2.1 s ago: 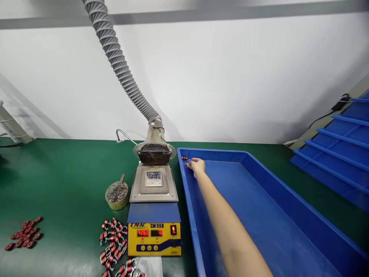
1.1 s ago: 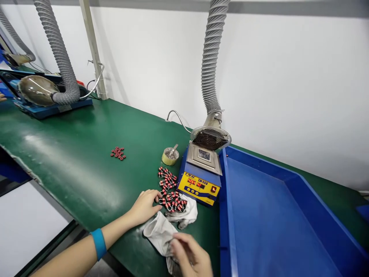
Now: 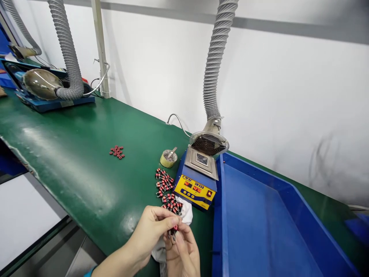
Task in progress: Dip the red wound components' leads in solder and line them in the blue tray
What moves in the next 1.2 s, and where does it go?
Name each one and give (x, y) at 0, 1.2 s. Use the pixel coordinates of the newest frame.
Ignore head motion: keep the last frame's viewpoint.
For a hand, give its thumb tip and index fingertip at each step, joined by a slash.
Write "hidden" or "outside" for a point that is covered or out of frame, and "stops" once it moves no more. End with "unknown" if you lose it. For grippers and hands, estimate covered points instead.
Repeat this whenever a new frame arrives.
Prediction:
right hand: (178, 233)/(178, 226) (183, 239)/(183, 235)

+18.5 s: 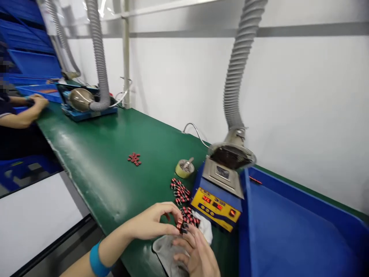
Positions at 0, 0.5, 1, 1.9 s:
bunch of red wound components: (182, 226) (189, 250) (194, 253) (197, 255)
left hand: (181, 233)/(183, 222) (197, 238)/(198, 238) (184, 207)/(183, 205) (201, 236)/(198, 233)
right hand: (194, 234)/(184, 227) (194, 247)/(193, 242) (201, 257)/(199, 250) (205, 259)/(201, 252)

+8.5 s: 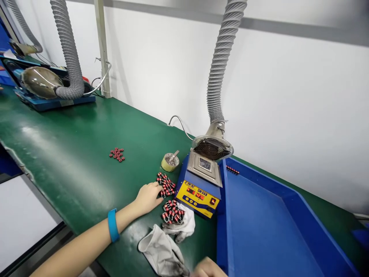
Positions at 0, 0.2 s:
red wound component: (162, 193) (163, 205)
left hand: (161, 199)/(163, 193) (164, 212)/(166, 206)

